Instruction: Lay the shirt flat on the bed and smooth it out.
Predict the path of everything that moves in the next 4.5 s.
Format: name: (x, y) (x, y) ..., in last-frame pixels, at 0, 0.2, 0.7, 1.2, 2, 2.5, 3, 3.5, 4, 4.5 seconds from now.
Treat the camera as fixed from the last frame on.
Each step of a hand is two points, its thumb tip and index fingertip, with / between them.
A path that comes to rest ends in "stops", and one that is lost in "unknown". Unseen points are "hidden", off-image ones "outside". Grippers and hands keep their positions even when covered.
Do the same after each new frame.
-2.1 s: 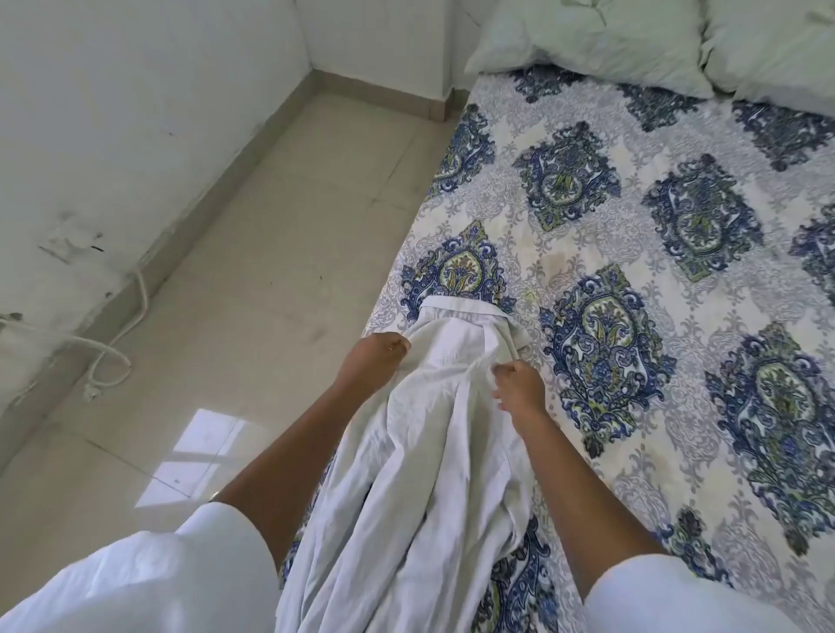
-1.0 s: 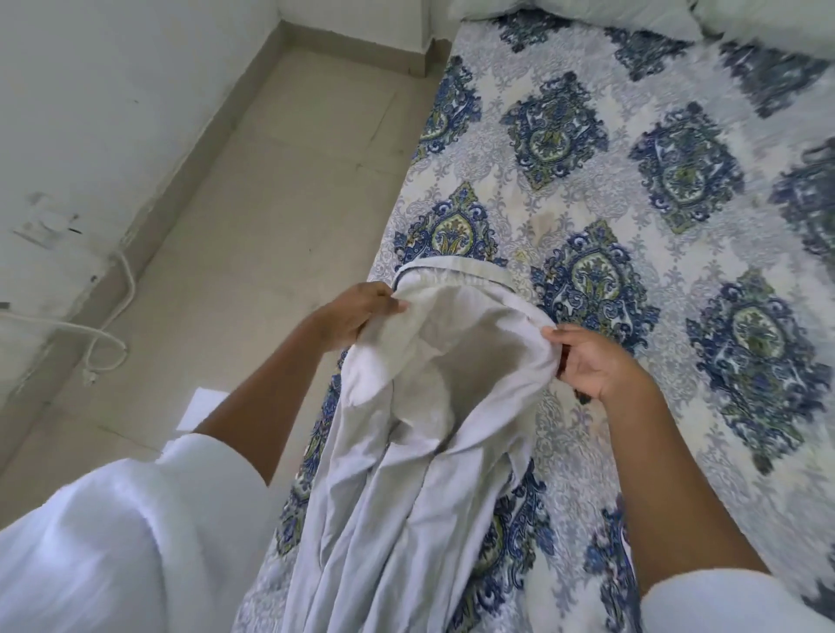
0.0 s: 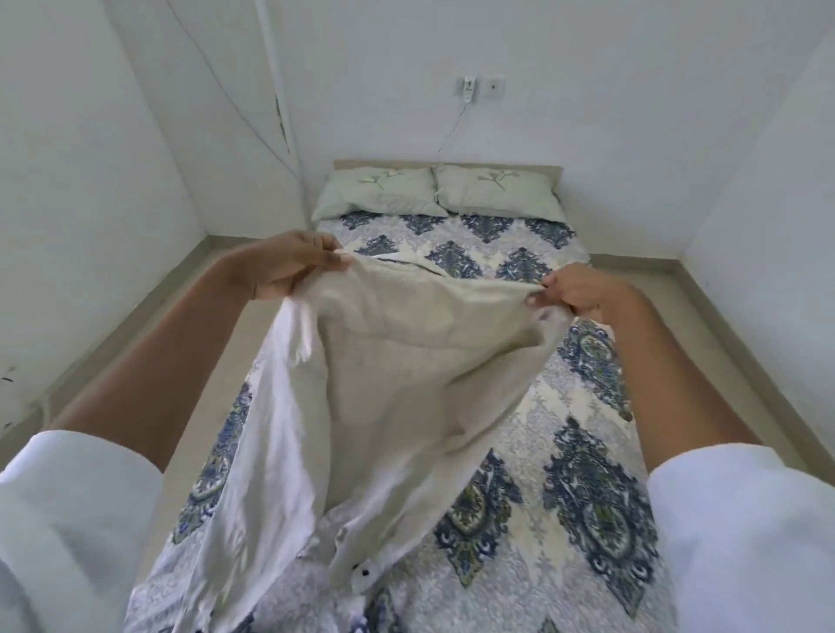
off-white long-sleeved shirt: (391, 411) (432, 423) (489, 470) (476, 604) (444, 458) (428, 436) (421, 418) (420, 420) (425, 422) (434, 432)
left hand: (353, 272)/(345, 266) (403, 315)/(383, 317) (350, 313)/(370, 331) (217, 346)/(258, 328) (361, 310)/(358, 317) (370, 303)/(359, 311) (358, 306)/(355, 304) (357, 319)/(355, 321) (361, 334)/(351, 326) (426, 403)/(428, 395)
right hand: (527, 307)/(536, 306) (599, 281)/(604, 277) (670, 306)/(642, 310) (800, 381)/(786, 406) (517, 309)/(517, 310) (493, 296)/(498, 309) (489, 305)/(491, 309) (490, 326)/(491, 328) (485, 333)/(491, 329) (470, 398)/(466, 393)

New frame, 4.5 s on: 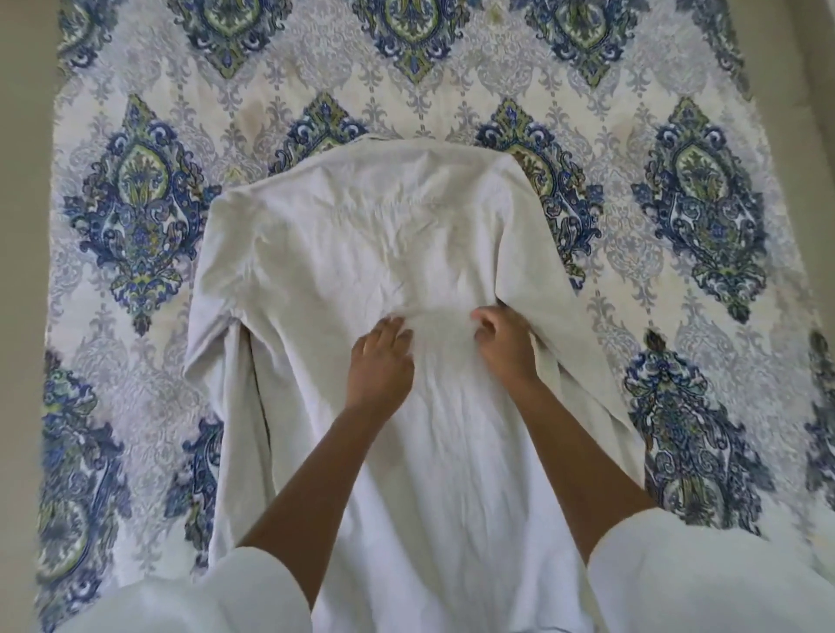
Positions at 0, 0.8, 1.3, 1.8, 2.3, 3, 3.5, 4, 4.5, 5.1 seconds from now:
off-white long-sleeved shirt: (415, 365) (415, 365) (433, 375) (423, 383) (424, 376) (419, 362) (410, 364) (402, 378) (407, 394) (407, 394)
left hand: (403, 358)/(405, 332) (318, 526)/(277, 502) (231, 544)/(187, 536) (218, 570)/(241, 526) (193, 472)/(192, 457) (158, 450)/(147, 436) (269, 483)/(268, 480) (297, 605)/(295, 605) (266, 608)/(252, 595) (329, 517)/(301, 472)
right hand: (482, 331)/(473, 315) (466, 495)/(464, 455) (379, 495)/(367, 473) (205, 455)/(212, 465) (208, 423)/(224, 408) (237, 316)/(257, 295) (230, 340)/(231, 330) (295, 435)/(279, 410) (324, 539)/(326, 485) (423, 466)/(434, 424)

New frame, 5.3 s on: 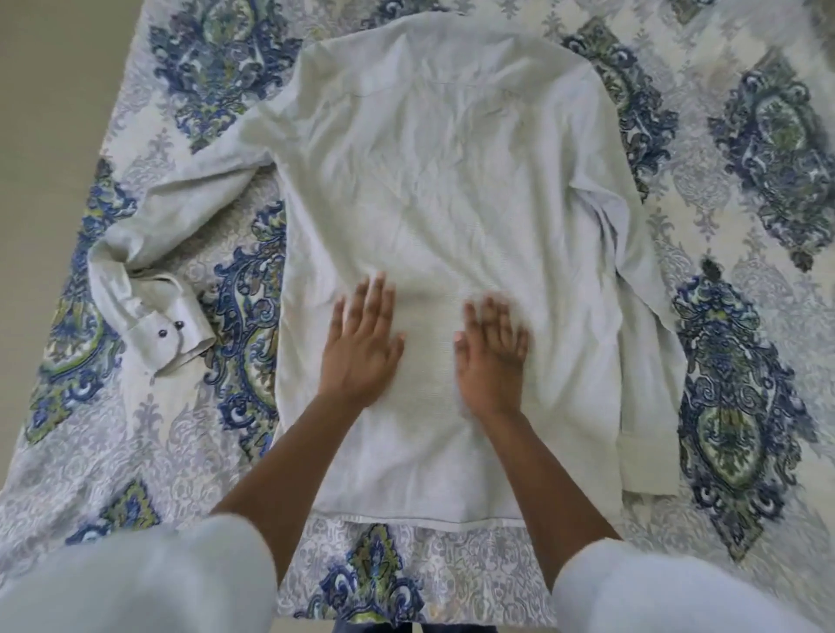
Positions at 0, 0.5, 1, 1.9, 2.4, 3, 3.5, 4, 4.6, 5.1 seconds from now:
off-white long-sleeved shirt: (446, 255) (446, 255) (467, 255) (465, 261) (452, 248) (435, 257) (435, 257) (430, 252) (429, 247) (419, 266)
left hand: (399, 330)/(376, 281) (459, 352)/(442, 306) (594, 404)/(609, 373) (612, 296)/(611, 281) (570, 222)/(575, 189) (501, 218)/(488, 176) (512, 139)/(499, 106) (541, 57)/(536, 60) (532, 44)/(537, 48) (527, 104)/(524, 76)
right hand: (461, 335)/(472, 306) (533, 374)/(549, 345) (634, 402)/(685, 393) (712, 321)/(711, 314) (686, 193)/(693, 177) (591, 204)/(611, 184) (620, 114)/(609, 122) (582, 123)/(572, 135) (625, 91)/(627, 95) (541, 122)/(548, 97)

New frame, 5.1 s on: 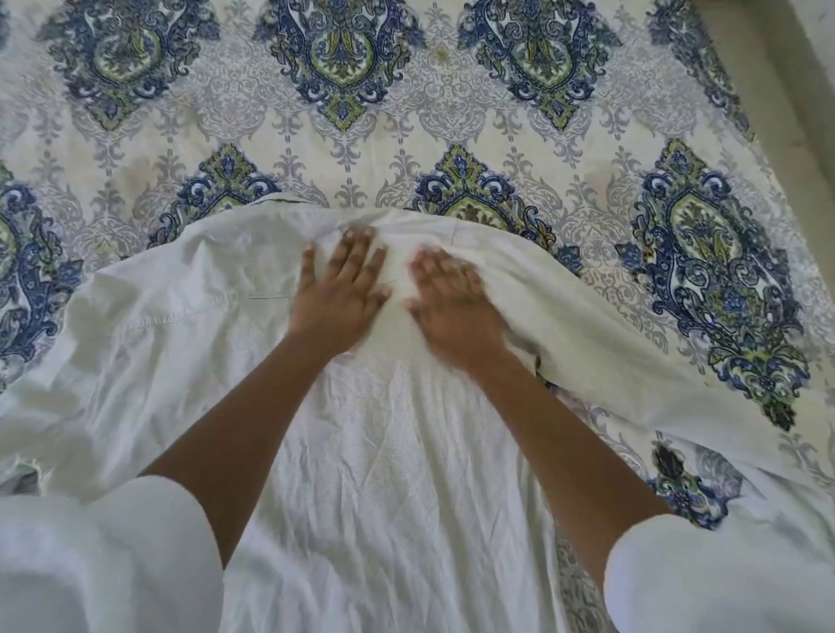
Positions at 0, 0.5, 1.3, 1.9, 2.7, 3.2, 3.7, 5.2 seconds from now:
off-white long-sleeved shirt: (326, 450) (326, 450) (326, 450) (314, 486) (308, 521) (299, 557) (313, 603) (317, 567)
left hand: (389, 282)/(382, 240) (397, 349)/(386, 300) outside/(357, 580) outside outside outside outside outside
right hand: (413, 297)/(418, 258) (461, 361)/(476, 322) (495, 616)/(529, 559) outside outside outside outside outside

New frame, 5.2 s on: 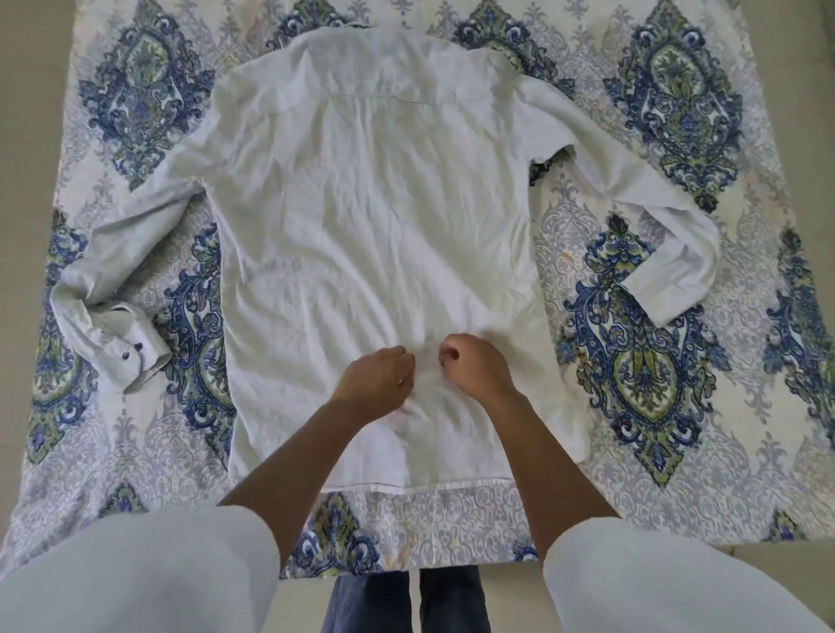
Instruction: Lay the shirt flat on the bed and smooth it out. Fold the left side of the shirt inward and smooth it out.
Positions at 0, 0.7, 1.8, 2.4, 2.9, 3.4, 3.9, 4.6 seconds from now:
off-white long-sleeved shirt: (381, 255) (381, 255) (381, 255) (381, 255) (359, 241) (320, 228) (329, 219) (365, 256)
left hand: (406, 369)/(405, 367) (349, 253)/(329, 212) (352, 340)/(343, 308) (236, 369)/(249, 365) (79, 278)/(44, 269) (9, 258)/(3, 257) (117, 213)/(138, 200) (179, 220)/(183, 195)
right hand: (446, 352)/(442, 353) (455, 232)/(467, 210) (388, 299)/(398, 277) (333, 287)/(327, 278) (218, 217)/(206, 214) (147, 214)/(133, 209) (200, 132)/(211, 169) (347, 151)/(351, 136)

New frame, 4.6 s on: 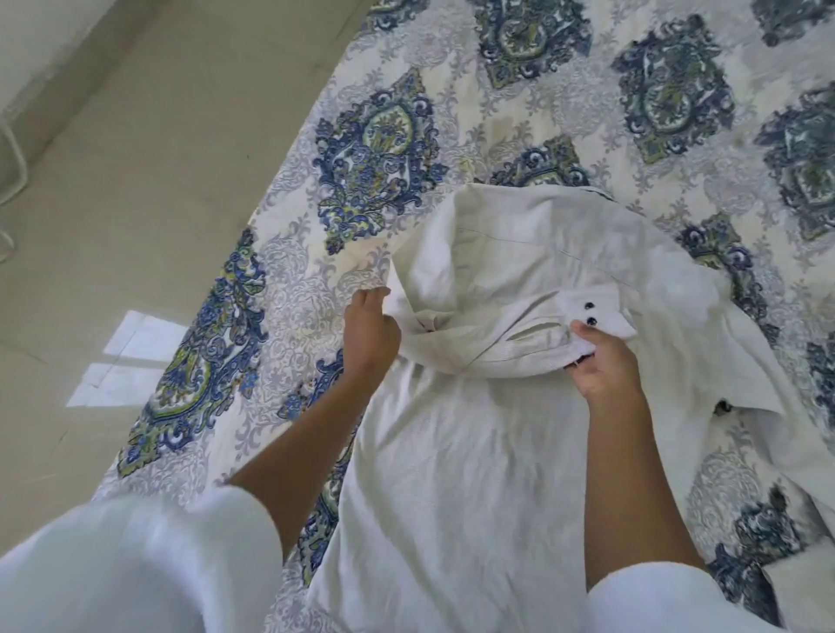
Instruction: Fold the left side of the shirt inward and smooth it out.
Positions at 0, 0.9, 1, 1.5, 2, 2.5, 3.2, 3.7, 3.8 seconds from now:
off-white long-sleeved shirt: (522, 418) (546, 417) (545, 416) (540, 410) (531, 421) (538, 416) (551, 410) (563, 432) (562, 443)
left hand: (377, 320)/(386, 290) (512, 255)/(529, 254) (496, 262)/(520, 250) (492, 233)/(513, 202) (490, 225)/(488, 231) (481, 240)/(495, 207) (468, 235)/(471, 200) (433, 466)/(407, 426) (406, 495)/(389, 461)
right hand: (564, 329)/(571, 314) (505, 303)/(505, 291) (516, 301)/(513, 297) (521, 244)/(526, 248) (599, 346)/(618, 357) (561, 296)/(570, 292) (585, 241)/(593, 245) (457, 328)/(457, 342) (438, 341)/(440, 350)

